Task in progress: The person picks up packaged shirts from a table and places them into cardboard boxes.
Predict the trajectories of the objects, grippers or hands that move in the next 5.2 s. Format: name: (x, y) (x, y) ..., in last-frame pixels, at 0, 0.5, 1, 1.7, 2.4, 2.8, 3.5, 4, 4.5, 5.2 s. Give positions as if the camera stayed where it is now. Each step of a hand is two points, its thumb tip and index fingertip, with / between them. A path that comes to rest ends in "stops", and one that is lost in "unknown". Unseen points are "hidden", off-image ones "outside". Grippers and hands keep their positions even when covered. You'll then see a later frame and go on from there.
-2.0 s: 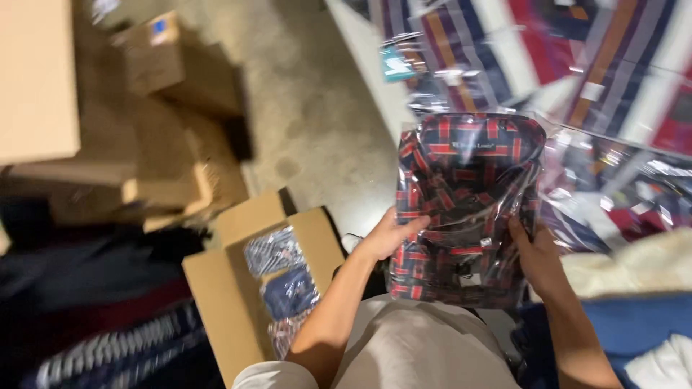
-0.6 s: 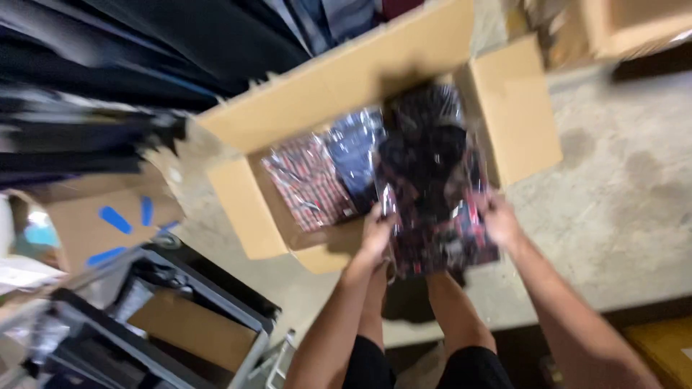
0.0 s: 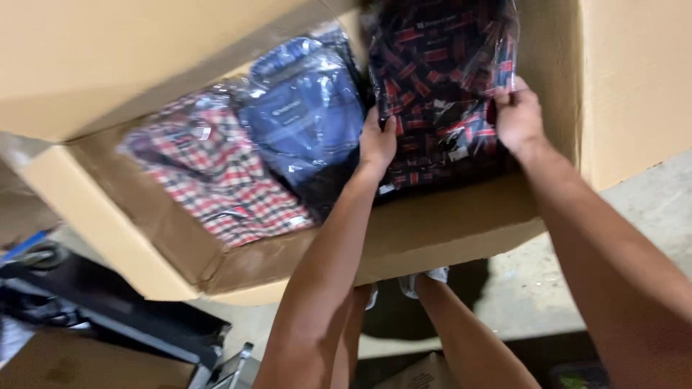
left hand: (392, 116)/(384, 105) (387, 200)/(388, 183) outside outside outside outside unknown
right hand: (496, 90)/(492, 89) (503, 182)/(490, 182) outside outside outside outside unknown

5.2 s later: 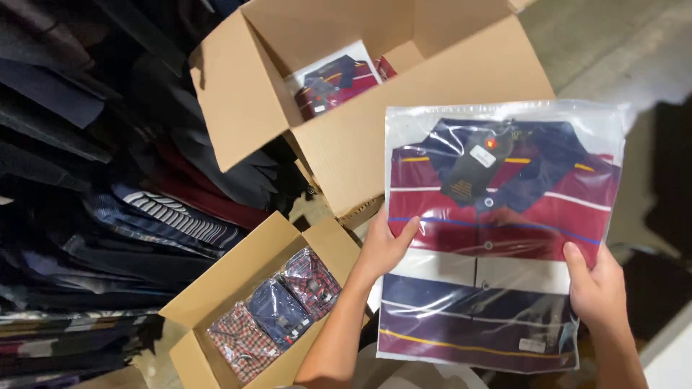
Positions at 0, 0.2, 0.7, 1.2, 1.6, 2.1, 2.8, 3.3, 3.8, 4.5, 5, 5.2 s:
maroon, white and navy striped polo in plastic: (492, 238) (452, 144) (355, 31) (348, 109) (348, 122) (358, 76) (358, 76) hidden hidden hidden hidden hidden
left hand: (415, 218)/(411, 203) (374, 147)/(369, 122) (303, 39)/(290, 44) (313, 127)/(300, 125) (312, 148)/(317, 150) (352, 48)/(353, 50) (606, 201)/(613, 209) outside outside outside outside outside
right hand: (571, 247)/(571, 232) (530, 143)/(528, 135) (399, 3)/(398, 4) (372, 87)/(377, 82) (374, 112)/(383, 108) (372, 50)/(376, 56) (644, 275)/(635, 271) outside outside outside outside outside

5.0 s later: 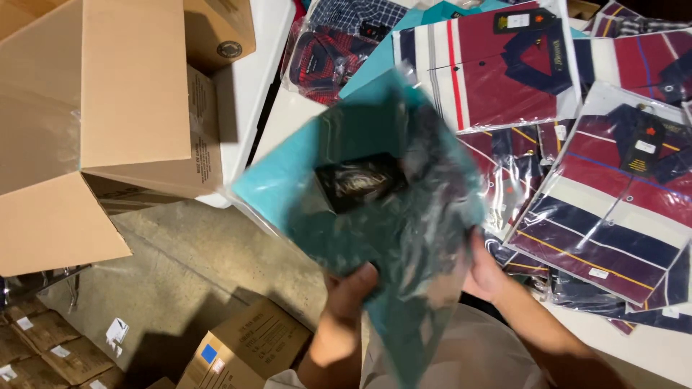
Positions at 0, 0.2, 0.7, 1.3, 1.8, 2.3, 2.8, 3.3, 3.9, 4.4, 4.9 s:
teal polo in plastic: (373, 211) (466, 185) (669, 268) (484, 270) (232, 277) (98, 265) outside (56, 136) (123, 149) (83, 139) (83, 139)
left hand: (378, 266)/(361, 231) (434, 292)/(431, 261) (532, 269)/(523, 224) (394, 282)/(398, 275) (168, 320)/(177, 298) (53, 314)/(59, 297) outside (35, 128)/(27, 128) (135, 156)/(129, 140) (35, 70)/(49, 64) (100, 187)/(111, 180)
right hand: (474, 225)/(422, 231) (567, 205)/(561, 195) outside (548, 260)/(554, 236) (307, 245)/(319, 224) (168, 223)/(182, 213) (25, 157)/(44, 133) (80, 106)/(91, 96) (113, 130)/(138, 126) (34, 97)/(55, 77) (136, 240)/(161, 219)

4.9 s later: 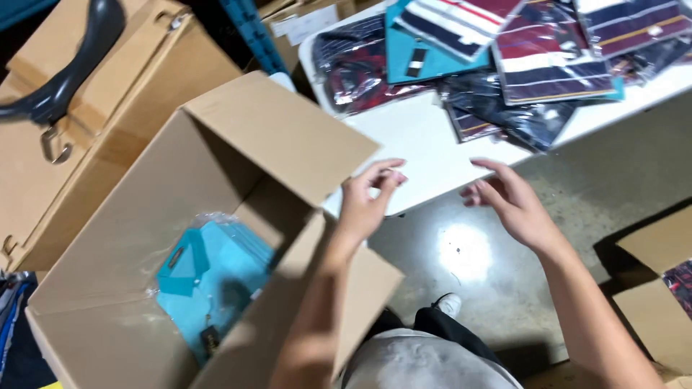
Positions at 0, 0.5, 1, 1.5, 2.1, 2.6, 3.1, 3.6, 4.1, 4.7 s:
red and navy plaid shirt in plastic: (357, 81) (357, 81) (357, 81) (354, 84) (350, 4) outside outside outside outside outside
left hand: (396, 175)/(402, 160) (477, 190)/(478, 189) (403, 126)/(403, 126) (364, 107)/(359, 125) (352, 49)/(336, 56) outside (646, 83)/(647, 79) outside outside outside
right hand: (472, 184)/(465, 160) (578, 226)/(566, 218) (496, 149)/(491, 148) (459, 149)/(455, 152) (478, 144)/(469, 151) (562, 19)/(547, 21) outside outside outside outside

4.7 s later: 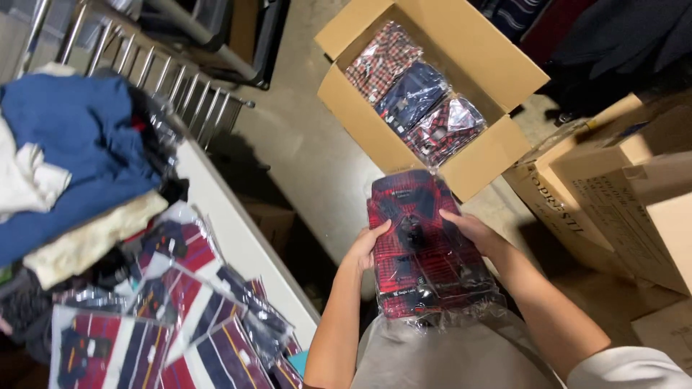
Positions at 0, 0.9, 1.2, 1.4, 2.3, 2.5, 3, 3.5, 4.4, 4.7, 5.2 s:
red and navy plaid shirt in plastic: (425, 246) (428, 145) (435, 134) (441, 135) (448, 133) stops
left hand: (394, 221)/(393, 227) (412, 141)/(410, 135) (414, 131)/(416, 127) (424, 127)/(425, 123) (417, 138)/(416, 140) (411, 136)/(411, 136) (412, 103)/(418, 95) (298, 129)/(311, 129) (231, 313)/(230, 314) (239, 309)/(230, 315) (227, 316)/(221, 320)
right hand: (431, 211)/(433, 225) (443, 151)/(453, 158) (443, 150)/(445, 151) (444, 157)/(444, 160) (430, 166)/(432, 172) (431, 183)/(430, 179) (452, 116)/(453, 112) (341, 91)/(338, 91) (207, 261)/(214, 259) (184, 262)/(191, 251) (146, 310)/(153, 301)

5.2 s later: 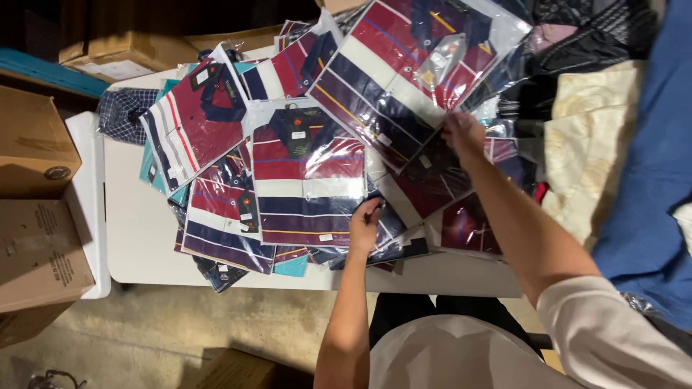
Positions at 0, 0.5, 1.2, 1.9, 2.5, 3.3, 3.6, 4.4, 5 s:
maroon, white and navy striped polo in plastic: (416, 70) (440, 72) (397, 279) outside outside outside outside outside outside
left hand: (379, 208)/(380, 198) (328, 180)/(326, 171) (335, 307)/(339, 298) outside outside outside outside outside outside
right hand: (448, 113)/(454, 115) (476, 89)/(476, 80) (444, 219)/(442, 215) outside outside outside outside outside outside

